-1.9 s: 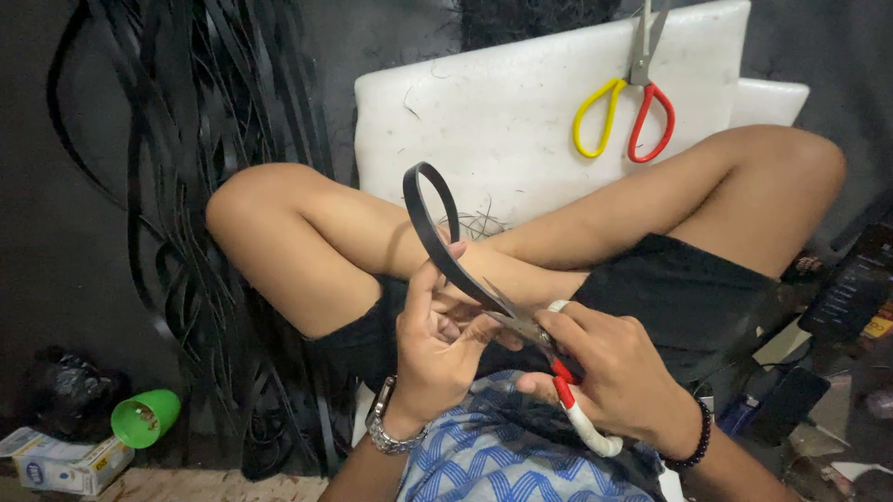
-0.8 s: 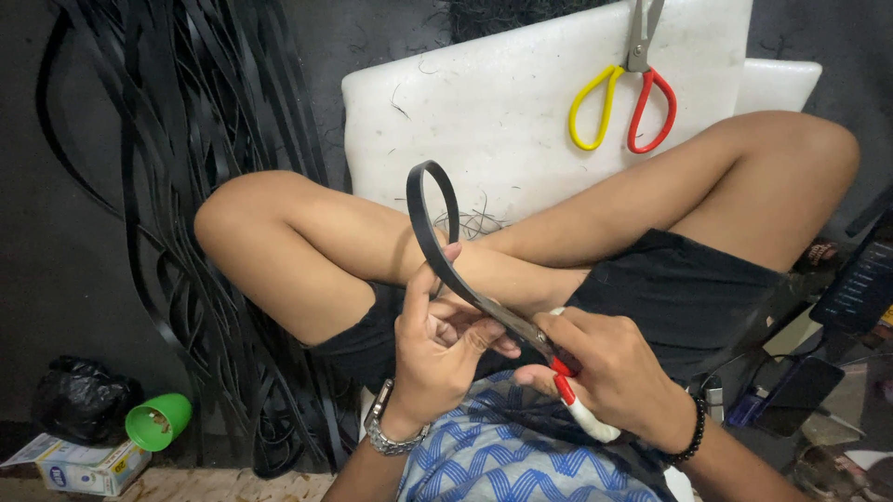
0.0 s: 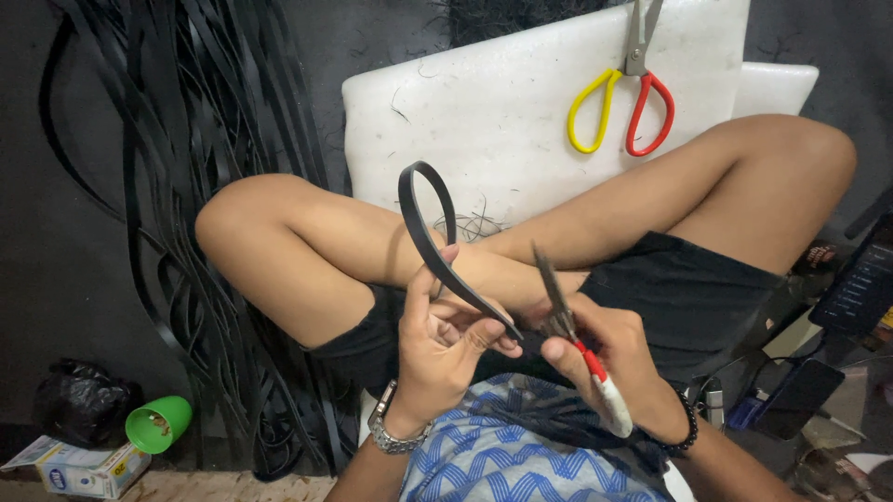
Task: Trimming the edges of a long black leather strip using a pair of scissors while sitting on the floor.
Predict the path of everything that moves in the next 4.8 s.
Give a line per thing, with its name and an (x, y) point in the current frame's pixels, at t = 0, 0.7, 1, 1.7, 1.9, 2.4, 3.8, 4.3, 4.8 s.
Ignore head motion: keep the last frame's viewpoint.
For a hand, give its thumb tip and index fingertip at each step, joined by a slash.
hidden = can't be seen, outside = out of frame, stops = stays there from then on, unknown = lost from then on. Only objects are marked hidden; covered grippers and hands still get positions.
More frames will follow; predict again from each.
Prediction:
red scissors with white-wrapped handles: (586, 356) (565, 375) (551, 372) (553, 372) (552, 370) stops
long black leather strip: (416, 223) (404, 225) (414, 229) (408, 231) (406, 231) (417, 231) (402, 232) (409, 235) (426, 238)
left hand: (499, 323)/(454, 247) (450, 295)/(426, 247) (474, 314)/(450, 271) (477, 321)/(448, 280) (476, 320)/(447, 281) (484, 327)/(457, 286) (451, 303)/(441, 293) (461, 311)/(448, 303) (478, 322)/(463, 315)
right hand: (542, 341)/(534, 326) (537, 370)/(536, 343) (520, 368)/(526, 344) (517, 372)/(531, 348) (518, 378)/(531, 356) (522, 371)/(524, 338) (517, 371)/(520, 351) (515, 369)/(525, 367) (516, 362)/(531, 363)

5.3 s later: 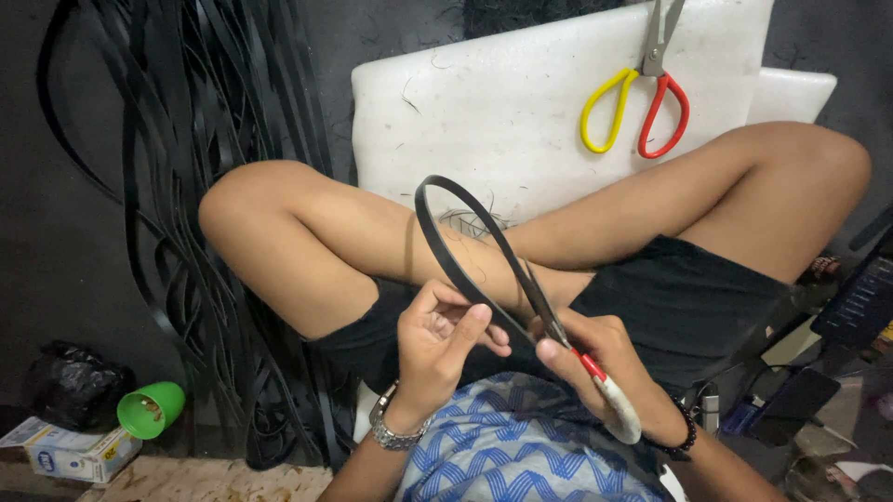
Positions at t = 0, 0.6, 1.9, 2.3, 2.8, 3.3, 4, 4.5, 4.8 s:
red scissors with white-wrapped handles: (583, 360) (562, 375) (547, 369) stops
long black leather strip: (431, 234) (418, 235) (421, 244) (424, 245) (424, 245) (419, 247) (425, 253) stops
left hand: (482, 316)/(472, 308) (454, 293)/(447, 286) (460, 304)/(456, 294) (461, 306)/(457, 297) (464, 309)/(458, 303) (448, 295)/(441, 284) (466, 309)/(455, 304) (464, 311)/(460, 303) (473, 315)/(469, 308)
right hand: (540, 344)/(533, 348) (536, 373)/(541, 361) (511, 357)/(523, 353) (517, 361)/(529, 356) (515, 359)/(536, 358) (516, 356)/(526, 349) stops

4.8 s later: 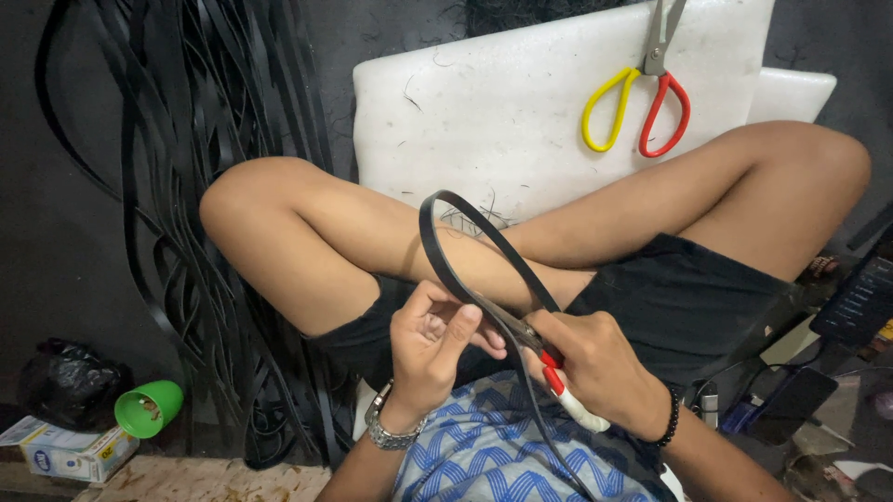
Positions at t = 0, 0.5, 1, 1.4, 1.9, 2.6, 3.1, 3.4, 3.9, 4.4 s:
red scissors with white-wrapped handles: (547, 360) (583, 361) (586, 366) (586, 363) (574, 369) (562, 371) (566, 371) (578, 371) (571, 363) (550, 367)
long black leather strip: (433, 251) (430, 258) (418, 261) (425, 261) (436, 259) (426, 265) (438, 258) (444, 259) (417, 264) (423, 272)
left hand: (474, 313)/(470, 305) (468, 316)/(462, 302) (469, 322)/(462, 305) (476, 322)/(472, 304) (481, 323)/(465, 288) (485, 324)/(466, 297) (491, 325)/(472, 290) (488, 326)/(475, 282) (448, 292)/(431, 269) (466, 309)/(447, 291)
right hand: (523, 353)/(534, 351) (539, 353)/(543, 365) (541, 363)/(542, 367) (542, 359)/(540, 363) (540, 364)/(543, 347) (533, 359)/(547, 361) (532, 366)/(536, 347) (535, 364)/(539, 369) (535, 358)/(535, 338) (519, 356)/(535, 355)

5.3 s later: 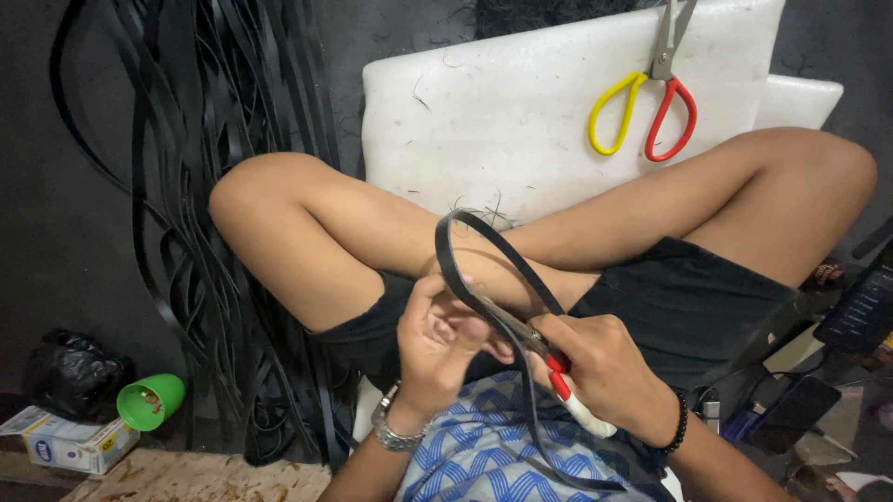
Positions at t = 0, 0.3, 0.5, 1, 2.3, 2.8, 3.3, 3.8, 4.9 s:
red scissors with white-wrapped handles: (554, 365) (550, 366) (554, 365) (548, 360) (547, 358) (564, 341) (696, 286) stops
long black leather strip: (451, 273) (437, 260) (433, 263) (446, 270) (460, 280) (459, 280) (449, 281) (462, 291) (465, 211)
left hand: (483, 324)/(468, 279) (445, 281)/(450, 263) (454, 290)/(445, 262) (476, 307)/(453, 276) (489, 321)/(463, 286) (485, 320)/(461, 282) (458, 313)/(455, 278) (461, 320)/(466, 288) outside
right hand: (527, 360)/(536, 351) (517, 356)/(528, 356) (523, 357)/(534, 345) (519, 349)/(535, 343) (513, 353)/(527, 344) (537, 323)/(539, 316) (690, 319)/(709, 262) (585, 350)/(587, 313) (659, 409)/(618, 411)

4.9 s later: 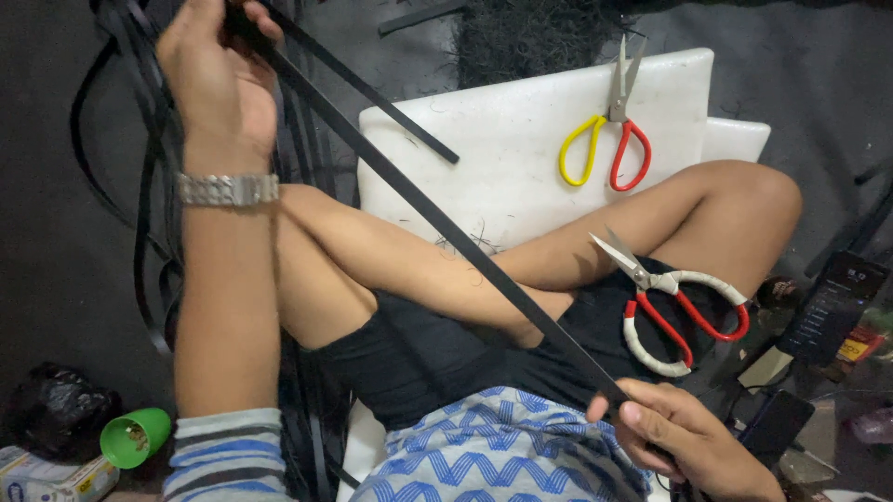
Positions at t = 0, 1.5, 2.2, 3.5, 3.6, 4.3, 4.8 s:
long black leather strip: (440, 223) (558, 283) (418, 238) (444, 203) (441, 203) (468, 181) (455, 195)
right hand: (627, 406)/(591, 413) (723, 381)/(742, 328) (580, 405)/(583, 388) (518, 333)/(492, 303) (517, 335)/(491, 304) (517, 333)/(490, 306) (519, 337)/(505, 321)

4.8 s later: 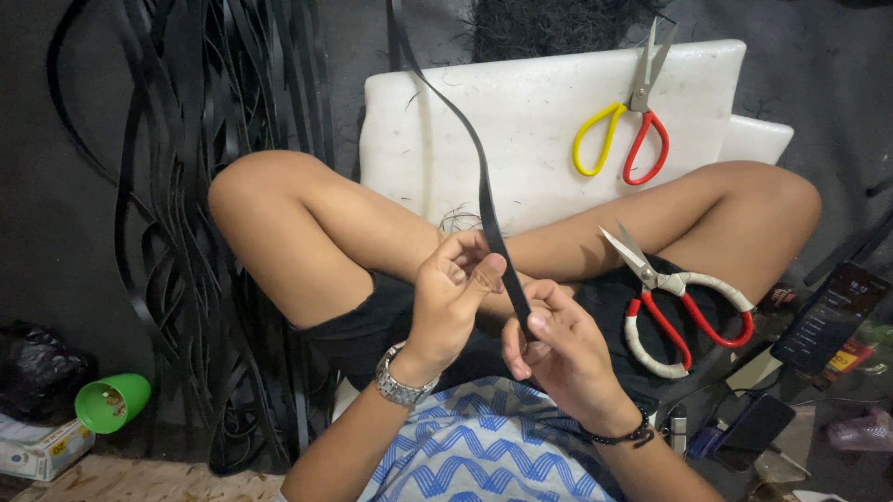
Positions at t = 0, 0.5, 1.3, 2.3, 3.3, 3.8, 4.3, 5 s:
long black leather strip: (481, 160) (472, 168) (454, 165) (453, 158) (447, 232) (382, 200) (220, 16) (435, 182)
left hand: (501, 266)/(499, 249) (510, 294)/(504, 251) (505, 287)/(515, 245) (505, 293)/(511, 243) (270, 122)/(289, 109) unknown
right hand: (536, 315)/(521, 298) (549, 317)/(518, 311) (525, 337)/(544, 284) (529, 345)/(540, 291) (629, 338)/(616, 284) (830, 285)/(818, 256) outside (526, 329)/(502, 310)

